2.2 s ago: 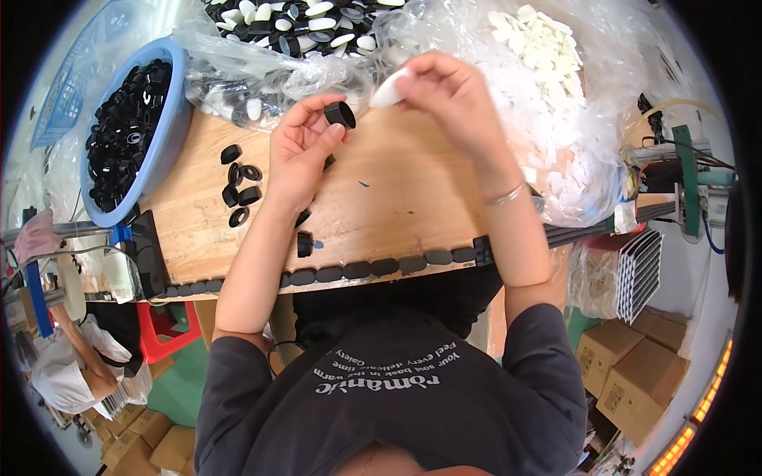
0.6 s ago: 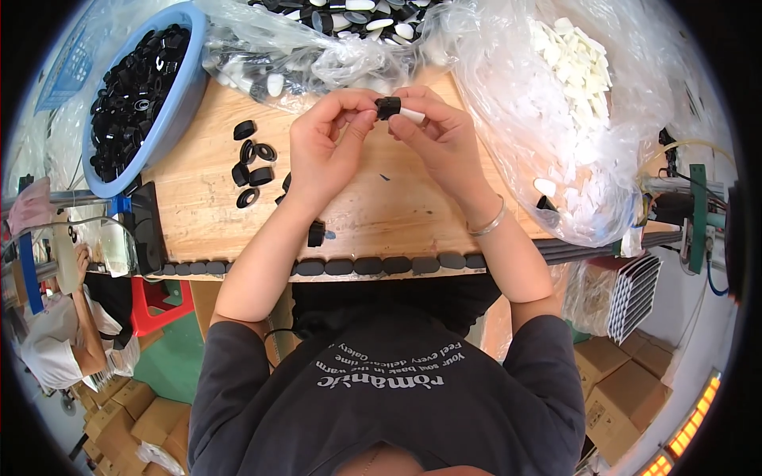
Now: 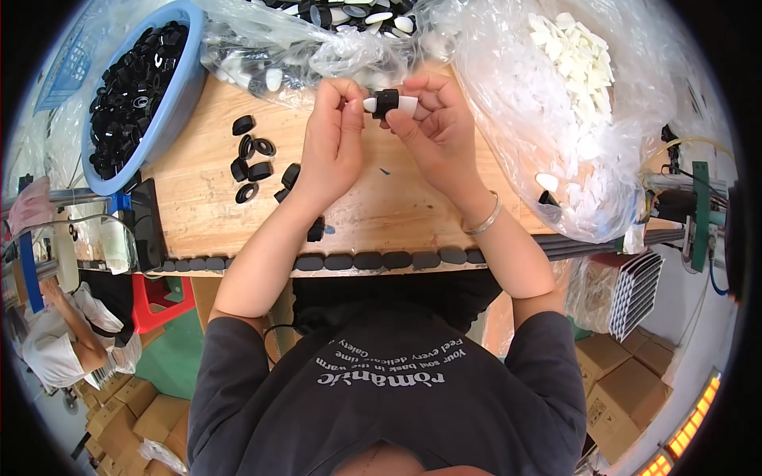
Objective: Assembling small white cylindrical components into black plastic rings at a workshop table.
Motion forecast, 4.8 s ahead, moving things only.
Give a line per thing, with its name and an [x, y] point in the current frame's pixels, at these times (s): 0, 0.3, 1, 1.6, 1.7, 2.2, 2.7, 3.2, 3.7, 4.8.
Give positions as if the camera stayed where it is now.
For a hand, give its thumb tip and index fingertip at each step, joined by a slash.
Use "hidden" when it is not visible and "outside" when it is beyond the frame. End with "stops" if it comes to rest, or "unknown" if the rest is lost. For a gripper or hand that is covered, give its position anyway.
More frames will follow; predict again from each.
white oblong plastic piece: [399, 106] [400, 108] [395, 103] [393, 104] [393, 101] [385, 109] [384, 115] stops
left hand: [358, 99]/[362, 101] [365, 98]/[368, 100] [373, 107]/[375, 95] [372, 112]/[376, 100] [372, 112]/[375, 103] [372, 120]/[377, 113] [370, 128]/[380, 115] stops
right hand: [392, 116]/[400, 75] [388, 119]/[386, 89] [391, 119]/[406, 94] [392, 118]/[401, 100] [393, 119]/[399, 98] [391, 125]/[394, 106] [390, 130]/[397, 116] stops

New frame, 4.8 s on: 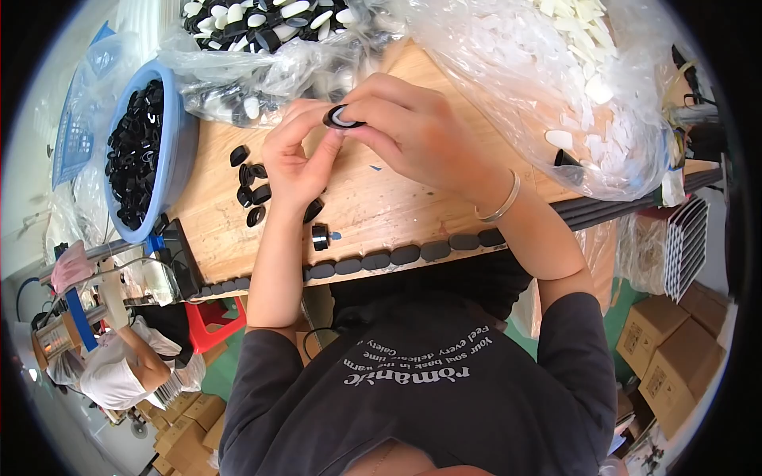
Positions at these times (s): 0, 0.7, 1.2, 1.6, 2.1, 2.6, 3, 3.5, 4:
black plastic ring: [343, 117] [342, 123] [351, 106] [331, 113] [331, 116] [354, 120] [348, 123] [348, 128] [349, 132]
white oblong plastic piece: [341, 118] [332, 131] [348, 107] [331, 114] [331, 117] [354, 121] [348, 124] hidden hidden
thin translucent oval liner: hidden hidden hidden hidden hidden hidden [364, 125] [351, 129] [349, 132]
left hand: [339, 129]/[342, 115] [336, 136]/[330, 135] [351, 126]/[329, 90] [340, 125]/[317, 92] [343, 133]/[317, 93] [369, 136]/[341, 104] [368, 136]/[330, 111] stops
right hand: [355, 131]/[351, 119] [351, 139]/[351, 123] [350, 127]/[363, 100] [364, 137]/[367, 113] [578, 120]/[575, 111] [587, 95]/[577, 71] [380, 129]/[384, 111] [365, 131]/[376, 133] [360, 135]/[352, 119]

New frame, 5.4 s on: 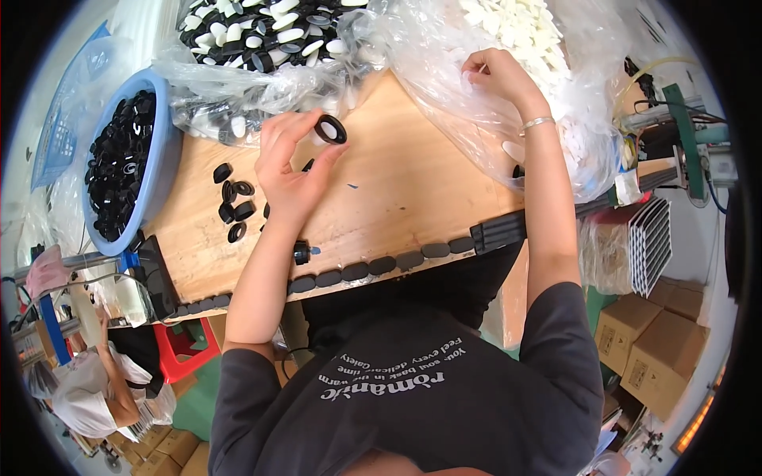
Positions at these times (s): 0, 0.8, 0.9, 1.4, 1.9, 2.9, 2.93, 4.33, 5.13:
black plastic ring: [331, 130] [339, 134] [339, 136] [352, 148] [365, 97] hidden hidden hidden hidden
white oblong plastic piece: [329, 131] hidden hidden hidden [341, 111] hidden hidden hidden hidden
black plastic ring: [308, 165] [308, 165] [308, 165] hidden hidden [318, 166] [319, 164] [343, 135] [326, 132]
left hand: [340, 144]/[321, 116] [344, 146]/[331, 118] [343, 146]/[330, 118] [353, 157]/[346, 129] [328, 137]/[319, 112] [325, 177]/[313, 163] [325, 176]/[315, 163] [343, 147]/[343, 126] [331, 143]/[322, 114]
right hand: [469, 72]/[468, 68] [344, 132]/[349, 135] [338, 131]/[339, 134] [349, 143]/[353, 156] [363, 107]/[356, 99] [508, 12]/[512, 8] [507, 30]/[509, 27] [545, 65]/[549, 67] [349, 143]/[332, 131]

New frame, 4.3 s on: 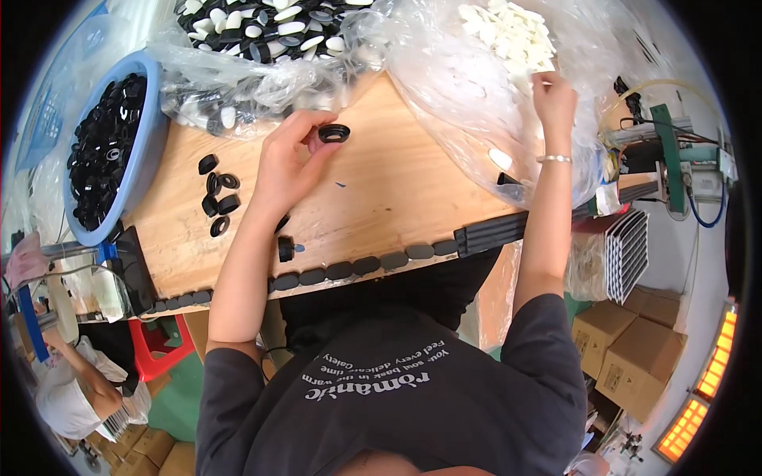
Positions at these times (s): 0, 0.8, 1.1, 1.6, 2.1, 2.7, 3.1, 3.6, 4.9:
black plastic ring: [333, 133] [318, 128] [319, 129] [322, 132] [335, 119] [332, 125] [333, 127] [338, 126] [331, 130]
white oblong plastic piece: hidden [332, 134] [340, 128] [339, 134] [358, 119] [355, 124] [350, 132] [334, 129] [323, 130]
left hand: [333, 145]/[335, 124] [321, 140]/[316, 111] [323, 140]/[320, 114] [326, 144]/[323, 117] [322, 131]/[317, 116] [325, 140]/[317, 117] [327, 143]/[317, 122] [327, 138]/[326, 129] [315, 135]/[316, 126]
right hand: [535, 77]/[539, 79] [340, 141]/[324, 128] [337, 136]/[326, 123] [341, 138]/[335, 129] [345, 126]/[332, 117] [348, 134]/[339, 122] [348, 147]/[336, 129] [340, 140]/[330, 124] [338, 145]/[343, 130]

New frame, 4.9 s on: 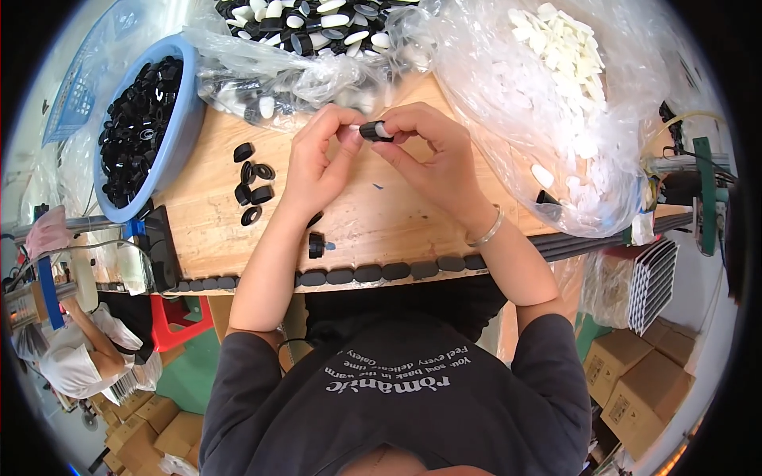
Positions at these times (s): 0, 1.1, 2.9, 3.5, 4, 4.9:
black plastic ring: [374, 131] [384, 124] [373, 132] [353, 122] [358, 125] [367, 136]
left hand: [357, 133]/[359, 125] [371, 144]/[373, 136] [373, 146]/[368, 112] [361, 142]/[351, 103] [363, 144]/[357, 109] [368, 153]/[365, 118]
right hand: [380, 148]/[386, 132] [384, 141]/[389, 123] [377, 152]/[390, 131] [582, 116]/[582, 111] [555, 87]/[556, 82] [565, 152]/[572, 142]

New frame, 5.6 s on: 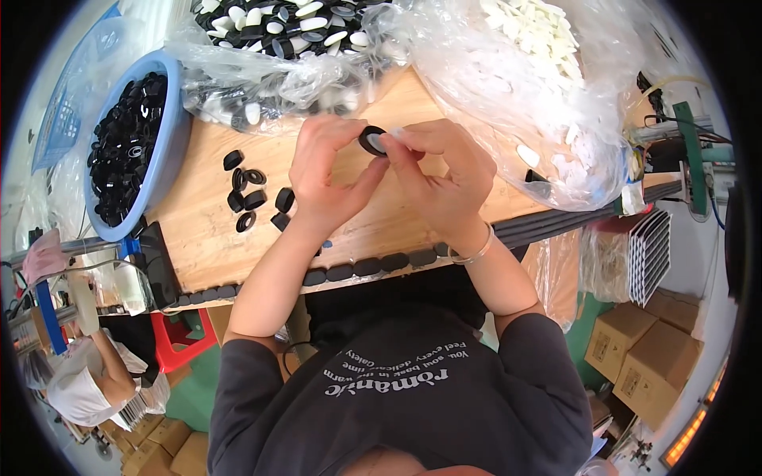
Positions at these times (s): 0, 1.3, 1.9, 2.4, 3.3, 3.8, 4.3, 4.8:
black plastic ring: [374, 142] [367, 143] [341, 123] [367, 130] [367, 131] [373, 132] [370, 123] [383, 107]
white oblong plastic piece: hidden hidden [338, 125] [365, 130] hidden hidden hidden [359, 114]
left hand: [378, 156]/[365, 127] [364, 151]/[359, 128] [353, 137]/[335, 106] [367, 145]/[357, 112] [374, 146]/[366, 114] [371, 148]/[365, 116] [368, 145]/[363, 109] [340, 121]/[344, 122]
right hand: [388, 142]/[400, 138] [365, 145]/[360, 130] [525, 65]/[522, 60] [511, 67]/[512, 60] [379, 123]/[391, 128] [376, 125]/[366, 119] [372, 121]/[360, 112] [386, 111]/[377, 99]

